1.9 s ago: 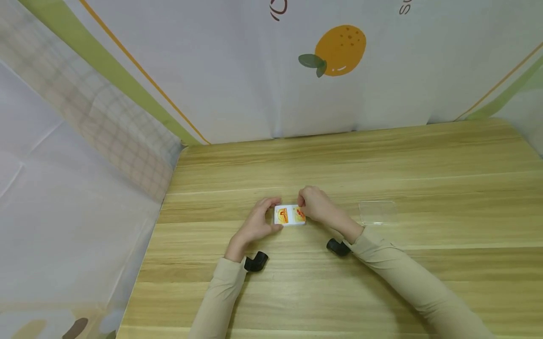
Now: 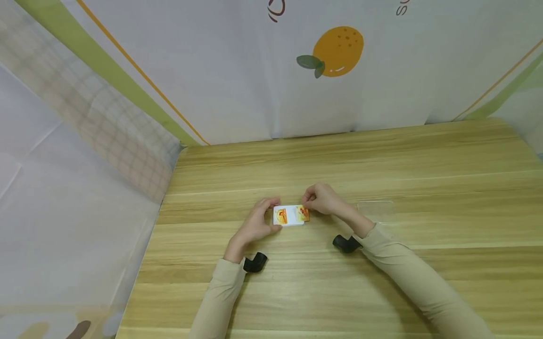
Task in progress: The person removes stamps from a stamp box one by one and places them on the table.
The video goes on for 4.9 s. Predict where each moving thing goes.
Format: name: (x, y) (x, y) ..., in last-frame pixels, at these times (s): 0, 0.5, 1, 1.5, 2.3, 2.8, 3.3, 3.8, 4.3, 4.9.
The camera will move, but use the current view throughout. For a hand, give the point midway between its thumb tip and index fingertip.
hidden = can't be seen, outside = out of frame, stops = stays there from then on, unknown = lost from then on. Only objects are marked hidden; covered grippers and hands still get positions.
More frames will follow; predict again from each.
yellow and red stamp: (303, 214) (305, 213) (309, 211) (313, 212) (318, 211) (322, 210) (324, 210) (325, 210) (328, 210) (330, 209)
right hand: (301, 206) (303, 205) (308, 205) (312, 205) (317, 204) (321, 204) (323, 203) (325, 203) (327, 203) (329, 203)

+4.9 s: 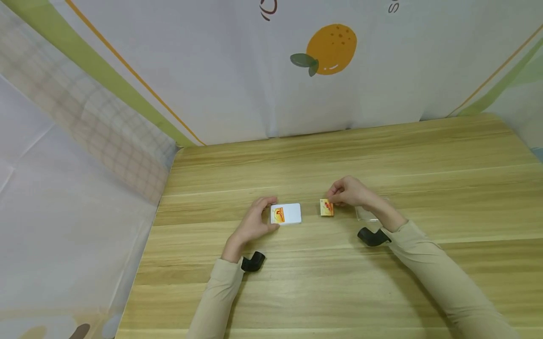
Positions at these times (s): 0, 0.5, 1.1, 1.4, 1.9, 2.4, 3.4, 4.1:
yellow and red stamp: (327, 207) (329, 207) (332, 206) (334, 207) stops
right hand: (326, 201) (328, 200) (332, 200) (334, 200) (336, 199) stops

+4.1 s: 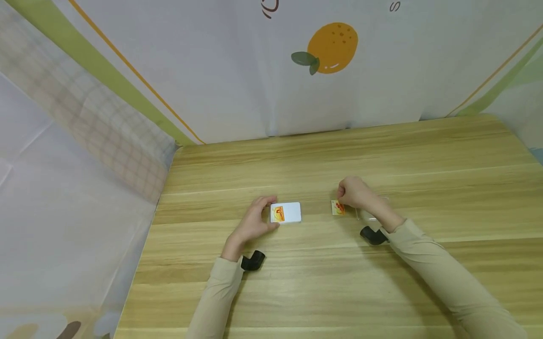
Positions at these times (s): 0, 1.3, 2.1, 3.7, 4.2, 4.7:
right hand: (339, 201) (334, 200) (326, 198) (312, 198) (307, 199) (304, 199)

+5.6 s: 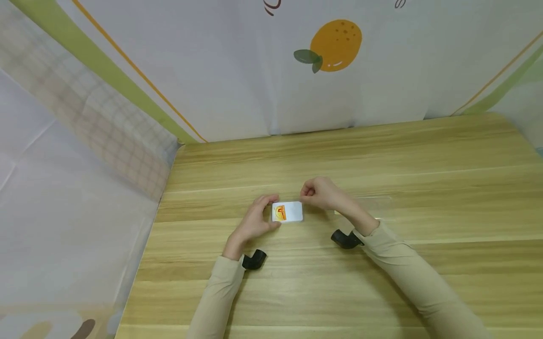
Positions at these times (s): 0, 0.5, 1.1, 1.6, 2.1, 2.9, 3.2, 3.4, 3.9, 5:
right hand: (298, 201) (295, 201) (291, 203) (288, 206) (285, 207) (280, 210) stops

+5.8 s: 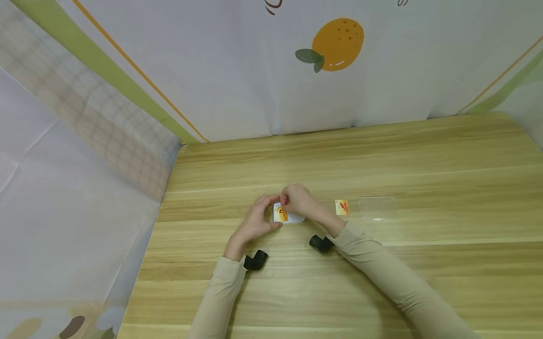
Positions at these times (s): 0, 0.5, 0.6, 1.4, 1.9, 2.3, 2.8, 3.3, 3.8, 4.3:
yellow and red stamp: (282, 214) (282, 214) (282, 214) (284, 211) (285, 209) (286, 209) (288, 209) (290, 207) (292, 207) (294, 206)
right hand: (282, 208) (281, 208) (281, 208) (282, 206) (283, 203) (283, 202) (285, 202) (288, 200) (290, 200) (293, 200)

